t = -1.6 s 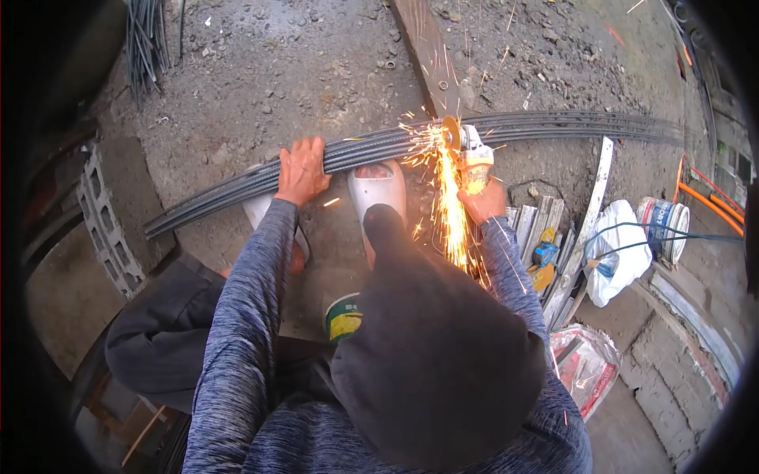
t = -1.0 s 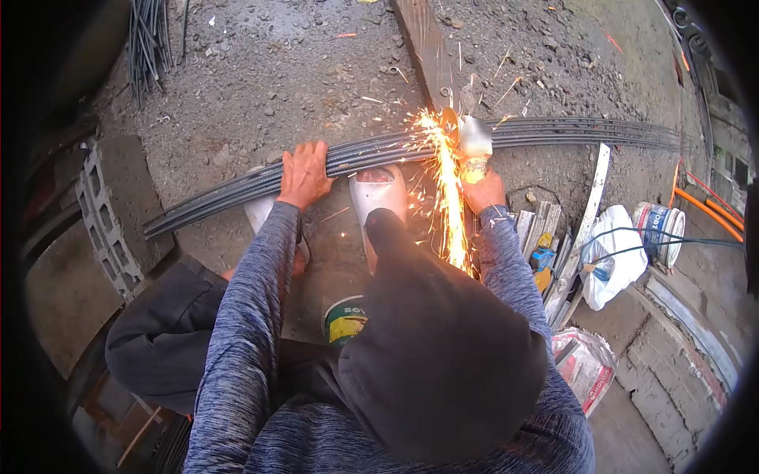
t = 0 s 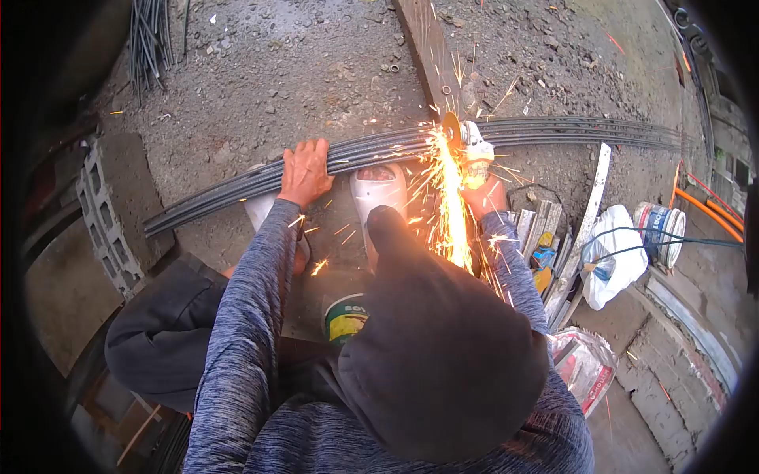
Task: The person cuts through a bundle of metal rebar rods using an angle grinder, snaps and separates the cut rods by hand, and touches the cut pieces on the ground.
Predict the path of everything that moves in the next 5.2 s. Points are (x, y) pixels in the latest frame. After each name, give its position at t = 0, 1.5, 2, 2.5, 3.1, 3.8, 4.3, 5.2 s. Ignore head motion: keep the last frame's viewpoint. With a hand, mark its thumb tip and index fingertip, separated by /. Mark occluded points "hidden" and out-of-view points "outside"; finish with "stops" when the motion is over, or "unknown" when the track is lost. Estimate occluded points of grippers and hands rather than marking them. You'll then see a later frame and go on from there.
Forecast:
yellow angle grinder: (476, 162) (476, 188) (476, 164) (475, 157) (476, 173) (478, 191) (520, 210) (515, 208)
left hand: (329, 169)/(324, 151) (328, 171)/(323, 151) (328, 169)/(324, 151) (328, 170)/(324, 151) (328, 171)/(324, 152) (326, 170)/(324, 148) (425, 212)/(417, 192) (443, 239)/(443, 240)
right hand: (460, 183)/(476, 177) (464, 209)/(477, 200) (461, 188)/(477, 182) (460, 182)/(475, 174) (462, 196)/(477, 189) (466, 216)/(483, 206) (503, 209)/(501, 208) (512, 198)/(505, 197)

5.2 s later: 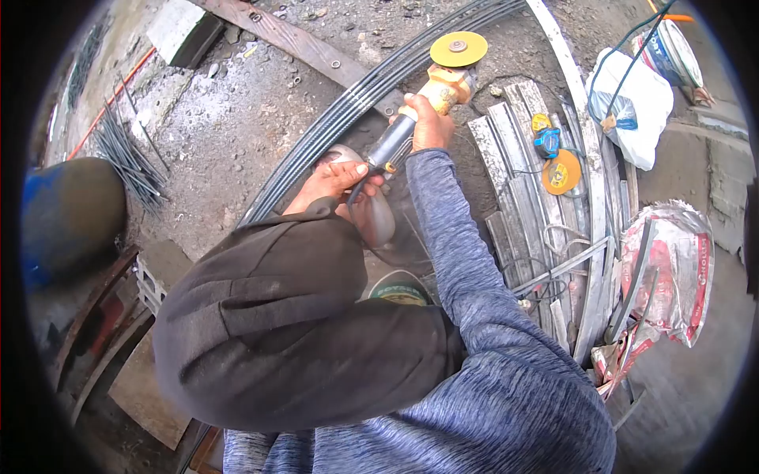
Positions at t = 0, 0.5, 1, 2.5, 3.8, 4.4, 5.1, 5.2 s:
yellow angle grinder: (428, 103) (468, 122) (548, 205) (540, 208) hidden (493, 201) stops
left hand: (364, 173)/(375, 175) (261, 168)/(269, 166) (136, 278)/(140, 280) (144, 290)/(149, 287) (170, 247)/(173, 243) (235, 228)/(236, 230) (223, 225)/(224, 235) (221, 224)/(223, 238)
right hand: (410, 96)/(414, 101) (450, 125)/(455, 125) (537, 212)/(534, 207) (536, 200)/(539, 222) (376, 49)/(385, 44) (378, 72)/(385, 63) (368, 67)/(382, 55) (367, 67)/(382, 55)

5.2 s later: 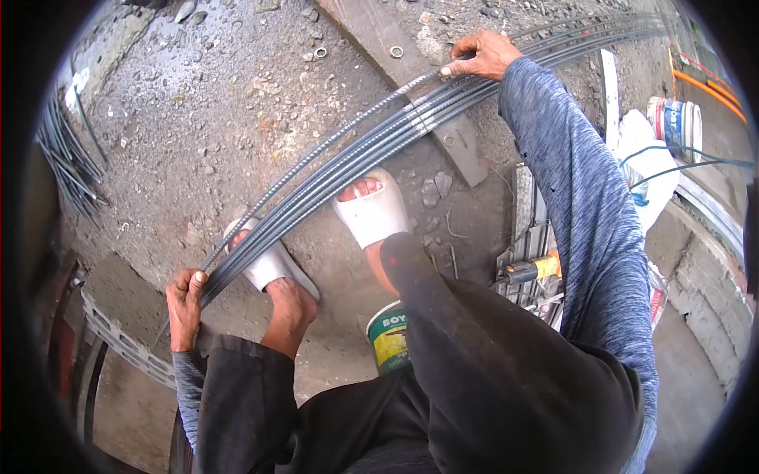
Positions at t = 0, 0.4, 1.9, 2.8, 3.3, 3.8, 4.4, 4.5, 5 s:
steel rebar rod: (285, 174) (293, 177) (237, 239) hidden hidden hidden hidden hidden hidden
left hand: (199, 271)/(200, 284) (198, 274)/(203, 295) (196, 296)/(190, 304) (69, 198)/(72, 201) (246, 249)/(243, 238) (247, 246)/(243, 246) (237, 250)/(229, 259) (236, 250)/(228, 260) (233, 243)/(233, 266)
right hand: (441, 74)/(455, 58) (439, 74)/(456, 64) (430, 76)/(453, 69) (438, 76)/(455, 68) (437, 77)/(452, 62) (455, 90)/(456, 65) (442, 89)/(444, 62) (439, 88)/(441, 61) (433, 92)/(436, 65)

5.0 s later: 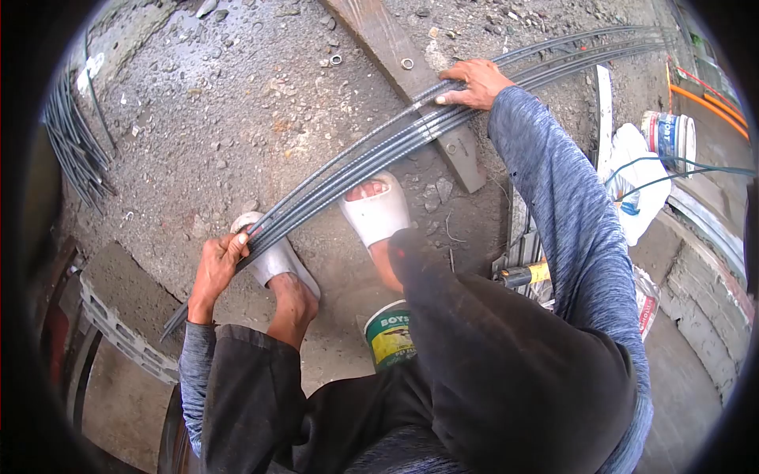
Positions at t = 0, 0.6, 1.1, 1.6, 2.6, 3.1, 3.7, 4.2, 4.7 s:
steel rebar rod: (299, 187) (310, 187) (277, 208) (251, 190) (115, 286) hidden hidden hidden hidden
left hand: (244, 234)/(241, 257) (250, 246)/(243, 272) (243, 265)/(213, 310) (230, 232)/(197, 261) (74, 207)/(92, 223) (213, 232)/(205, 219) (257, 247)/(249, 245) (253, 244)/(247, 243) (249, 247)/(245, 249)
right hand: (438, 102)/(442, 78) (431, 103)/(444, 80) (430, 102)/(443, 86) (433, 102)/(444, 86) (445, 103)/(456, 87) (443, 100)/(458, 89) (446, 98)/(455, 66) (442, 117)/(447, 73) (442, 116)/(443, 75)

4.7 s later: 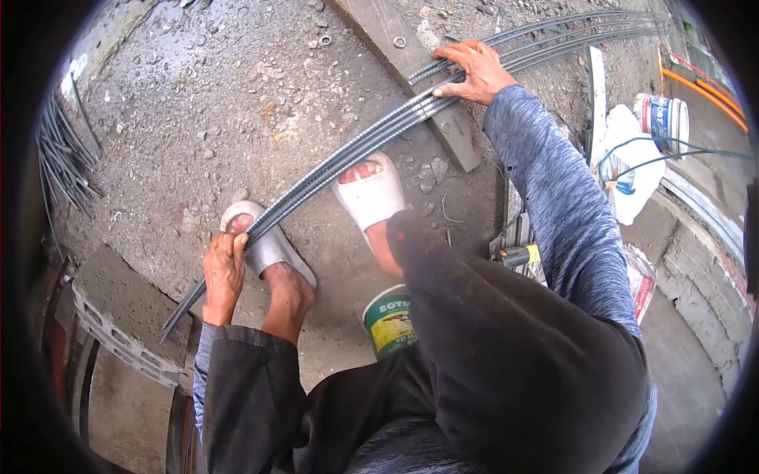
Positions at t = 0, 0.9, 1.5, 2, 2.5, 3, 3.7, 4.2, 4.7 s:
steel rebar rod: (296, 186) (304, 174) (290, 134) (286, 188) (112, 181) (48, 215) hidden hidden hidden
left hand: (241, 238)/(237, 240) (234, 251)/(223, 278) (493, 87)/(486, 121) (234, 251)/(223, 267) (126, 232)/(142, 242) (73, 219)/(76, 218) (250, 240)/(245, 241) (242, 241)/(238, 250) (240, 231)/(236, 250)
right hand: (436, 94)/(436, 53) (426, 91)/(437, 64) (423, 87)/(431, 59) (426, 91)/(437, 67) (430, 64)/(442, 62) (427, 50)/(440, 53) (442, 98)/(448, 58) (441, 102)/(442, 53) (432, 98)/(432, 55)

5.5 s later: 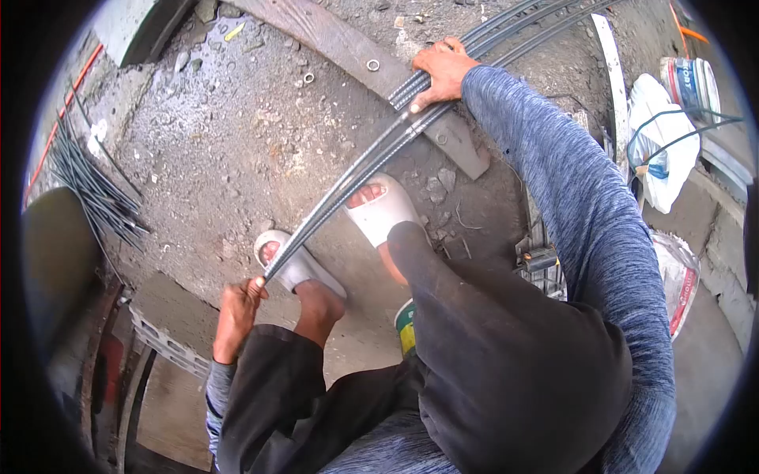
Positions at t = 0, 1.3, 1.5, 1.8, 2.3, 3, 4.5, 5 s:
steel rebar rod: (318, 205) (306, 219) (269, 242) (373, 189) (273, 210) (78, 266) hidden hidden
steel rebar rod: hidden hidden hidden hidden hidden (273, 266) (316, 218) (316, 213)
left hand: (260, 277)/(260, 298) (242, 307)/(243, 345) (224, 313)/(218, 347) (357, 210)/(219, 286) (251, 296)/(254, 303) (94, 254)/(95, 257) (269, 271)/(266, 269) (271, 268)/(269, 272)
right hand: (415, 112)/(417, 68) (412, 109)/(416, 70) (411, 110)/(415, 70) (401, 91)/(411, 64) (401, 86)/(406, 56) (409, 67)/(418, 56) (426, 117)/(417, 70) (422, 114)/(412, 64)

